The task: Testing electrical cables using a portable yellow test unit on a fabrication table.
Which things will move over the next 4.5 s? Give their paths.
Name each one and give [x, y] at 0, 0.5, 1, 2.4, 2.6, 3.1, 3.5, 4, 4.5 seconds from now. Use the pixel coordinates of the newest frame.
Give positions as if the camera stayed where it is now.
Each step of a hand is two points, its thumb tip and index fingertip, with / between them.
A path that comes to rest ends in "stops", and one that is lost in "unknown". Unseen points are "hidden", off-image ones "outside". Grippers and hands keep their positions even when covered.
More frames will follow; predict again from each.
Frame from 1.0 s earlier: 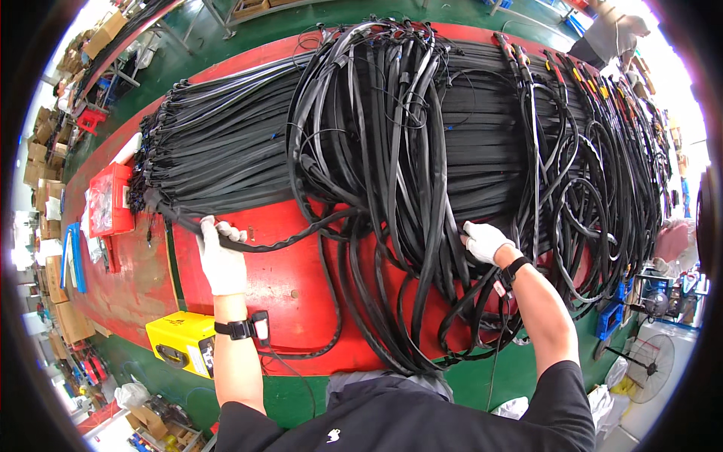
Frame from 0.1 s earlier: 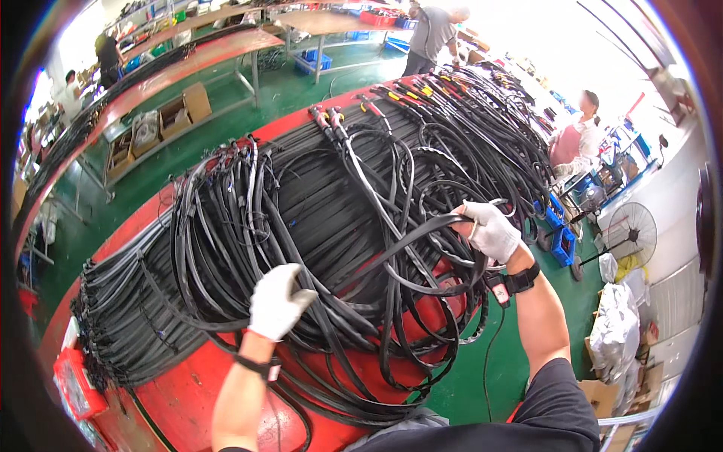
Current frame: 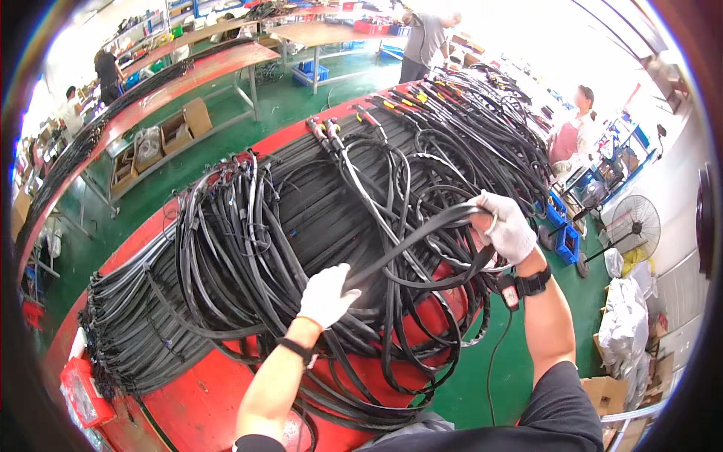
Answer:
long black sleeved cable: [424, 229] [419, 225] [404, 247] [405, 290] [405, 293] [430, 302] [374, 347] outside outside
left hand: [357, 290]/[346, 268] [349, 259]/[343, 259] [343, 261]/[331, 261] [349, 276]/[344, 272] [343, 276]/[341, 272] [391, 278]/[397, 263] [296, 329]/[300, 320] unknown
right hand: [467, 215]/[464, 217] [485, 242]/[480, 239] [348, 315]/[350, 306] [303, 305]/[299, 300] [307, 306]/[301, 299] [321, 296]/[317, 281] [382, 406]/[386, 394] [375, 380]/[374, 371] [344, 418]/[347, 416]

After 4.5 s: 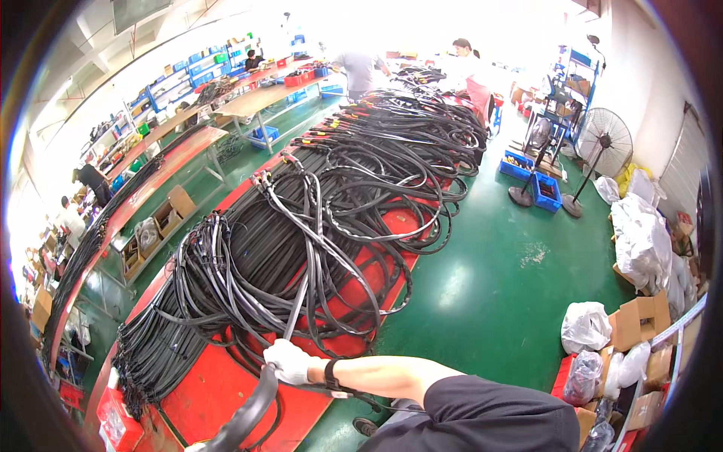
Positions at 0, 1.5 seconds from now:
long black sleeved cable: [264, 390] [347, 441]
left hand: outside/[207, 444] outside
right hand: [275, 365]/[276, 361] [351, 355]/[343, 362]

